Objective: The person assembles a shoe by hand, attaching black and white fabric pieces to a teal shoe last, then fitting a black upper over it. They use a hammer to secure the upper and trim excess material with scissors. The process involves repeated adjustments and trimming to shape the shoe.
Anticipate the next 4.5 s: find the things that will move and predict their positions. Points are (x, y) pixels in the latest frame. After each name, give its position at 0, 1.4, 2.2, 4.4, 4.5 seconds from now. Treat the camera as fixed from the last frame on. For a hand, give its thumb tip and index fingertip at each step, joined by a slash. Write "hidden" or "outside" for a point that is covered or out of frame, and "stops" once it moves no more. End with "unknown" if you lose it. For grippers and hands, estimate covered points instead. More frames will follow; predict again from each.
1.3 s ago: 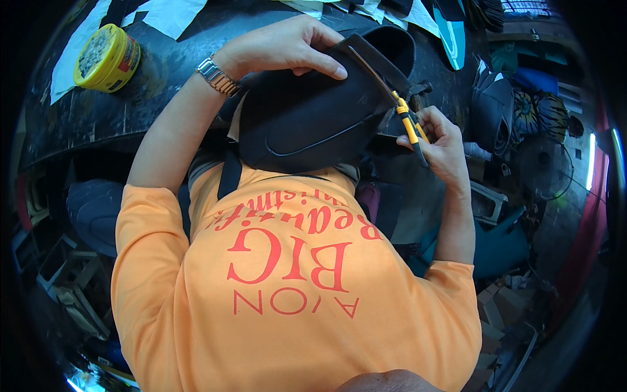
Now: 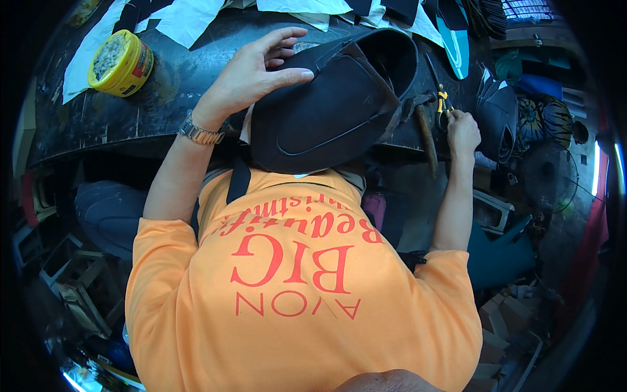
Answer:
black shoe upper: (328, 106) (337, 106) (350, 110) (301, 72) (302, 72)
left hand: (304, 77)/(306, 33) (309, 84)/(326, 78) (318, 78)/(343, 85) (319, 116)/(318, 89) (320, 116)/(319, 88)
right hand: (449, 113)/(454, 113) (373, 85)/(380, 54) (371, 124)/(371, 106) (345, 63)/(347, 49) (345, 66)/(347, 48)

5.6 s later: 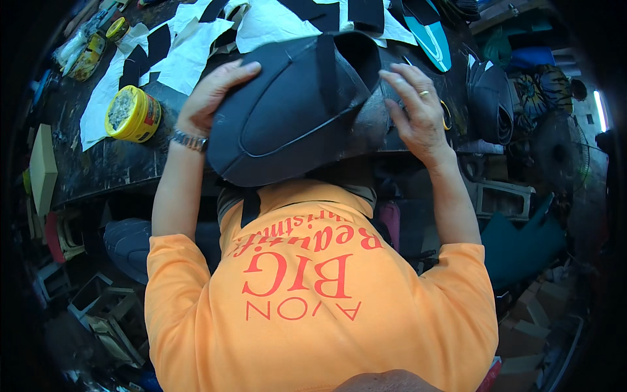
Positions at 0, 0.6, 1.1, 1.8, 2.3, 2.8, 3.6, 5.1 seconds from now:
wooden-handled hammer: hidden (428, 90) (371, 87) (409, 111) hidden hidden (413, 121) (413, 121)
black shoe upper: (294, 108) (288, 102) (285, 106) (293, 86) (303, 110) (326, 118) (451, 84) (493, 97)
black fabric strip: hidden hidden hidden (360, 58) (333, 86) (390, 81) (475, 87) (267, 116)
left hand: (253, 62)/(265, 64) (302, 166)/(315, 134) (306, 167)/(315, 141) (222, 73)/(242, 56) (253, 86)/(267, 76) (340, 99)/(323, 62) (349, 114)/(353, 98) (243, 130)/(245, 124)
right hand: (396, 101)/(392, 81) (419, 121)/(429, 95) (353, 121)/(354, 89) (410, 122)/(417, 100) (390, 104)/(375, 90) (386, 135)/(373, 128) (468, 142)/(473, 134) (486, 129)/(494, 125)

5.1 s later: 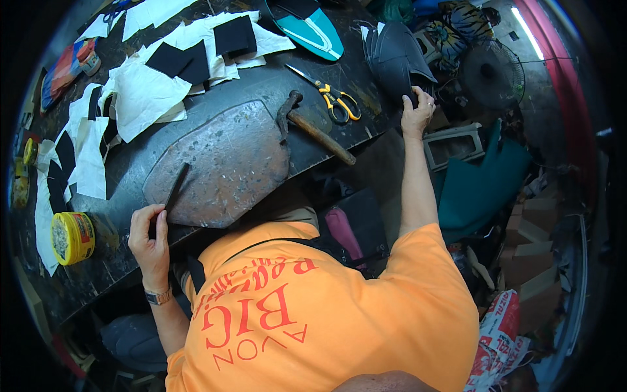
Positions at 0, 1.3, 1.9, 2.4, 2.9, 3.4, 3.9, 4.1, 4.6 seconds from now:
yellow-handled scissors: (325, 91) (325, 91) (325, 91) (325, 91) (325, 91) (325, 91) (331, 86) (303, 109) (257, 146)
black shoe upper: (400, 61) (402, 61) (237, 107) (219, 158) (208, 158) (197, 180) (184, 183) (187, 180) (189, 178)
left hand: (161, 214)/(159, 208) (158, 213)/(158, 204) (163, 119)/(211, 111) (170, 150)/(179, 117) (166, 124)/(176, 94) (166, 143)/(166, 117) (136, 150)/(134, 122) (137, 151)/(135, 120) (142, 146)/(143, 116)
right hand: (403, 96)/(411, 88) (412, 98)/(419, 93) (328, 160)/(332, 153) (273, 101)/(254, 100) (227, 90)/(221, 54) (334, 107)/(339, 92) (345, 101)/(342, 96) (319, 133)/(305, 122) (286, 172)/(272, 158)

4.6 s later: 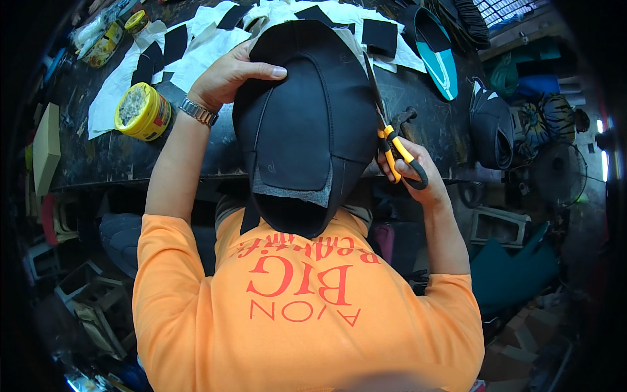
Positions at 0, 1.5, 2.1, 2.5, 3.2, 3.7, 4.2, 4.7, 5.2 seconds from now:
yellow-handled scissors: (386, 131) (404, 112) (435, 116) (392, 150) (402, 176) (402, 180) (398, 175) (498, 153) (504, 148)
black shoe upper: (304, 125) (316, 130) (302, 56) (321, 83) (374, 95) (374, 98) (370, 104) (306, 87) (325, 91)
left hand: (280, 74)/(289, 51) (305, 78)/(314, 59) (235, 70)/(241, 59) (289, 116)/(303, 112) (395, 143)/(401, 138) (383, 146)/(390, 137) (376, 154)/(382, 143) (238, 130)/(235, 110) (277, 132)/(282, 106)
right hand: (395, 165)/(378, 150) (410, 148)/(404, 134) (432, 144)/(417, 134) (395, 170)/(382, 171) (404, 198)/(385, 187) (404, 196)/(389, 197) (401, 194)/(388, 198) (488, 165)/(499, 158) (497, 164)/(506, 159)

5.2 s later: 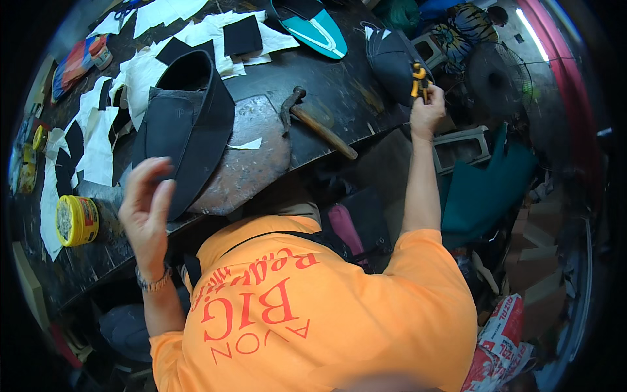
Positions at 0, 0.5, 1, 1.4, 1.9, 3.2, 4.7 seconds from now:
yellow-handled scissors: (419, 76) (387, 158) (358, 82) (360, 73) (311, 142) (316, 123) (321, 139)
black shoe upper: (395, 65) (300, 139) (282, 136) (268, 140) (217, 150) (227, 154) hidden
left hand: (171, 186)/(164, 160) (256, 90)/(271, 100) (254, 133)/(263, 106) (242, 109)/(241, 87) (169, 116)/(173, 89) (202, 120)/(214, 83) unknown
right hand: (419, 96)/(426, 86) (375, 177)/(383, 156) (358, 102)/(341, 91) (329, 105)/(339, 84) (329, 167)/(303, 156) (329, 158)/(305, 137) (316, 176)/(320, 157)

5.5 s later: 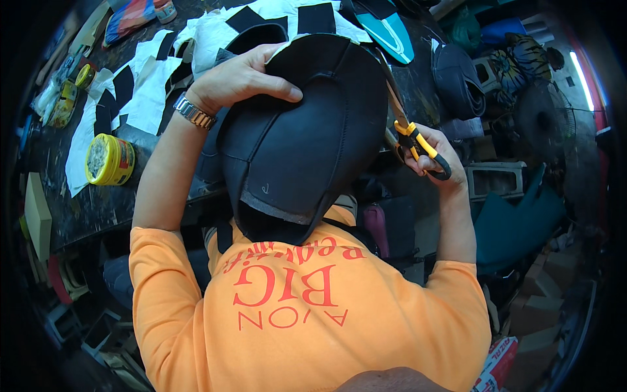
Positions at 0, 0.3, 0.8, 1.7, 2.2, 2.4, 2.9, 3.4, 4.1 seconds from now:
yellow-handled scissors: (406, 129) (400, 129) (411, 111) (410, 109) (462, 65) (462, 78) (393, 113) (372, 127) (354, 160)
black shoe upper: (300, 135) (300, 137) (308, 138) (313, 139) (321, 154) (295, 120) (270, 111) (256, 104) (253, 107)
left hand: (297, 98)/(314, 70) (298, 98)/(315, 70) (310, 103)/(328, 73) (320, 108)/(338, 77) (374, 130)/(398, 98) (349, 93)/(390, 66) (358, 198)/(352, 166) (307, 141)/(324, 135) (302, 145)/(325, 139)
right hand: (419, 162)/(400, 143) (421, 165)/(392, 142) (430, 146)/(410, 128) (422, 143)/(404, 120) (429, 111)/(426, 78) (419, 112)/(427, 87) (358, 136)/(368, 127) (351, 155)/(355, 145) (361, 184)/(349, 179)

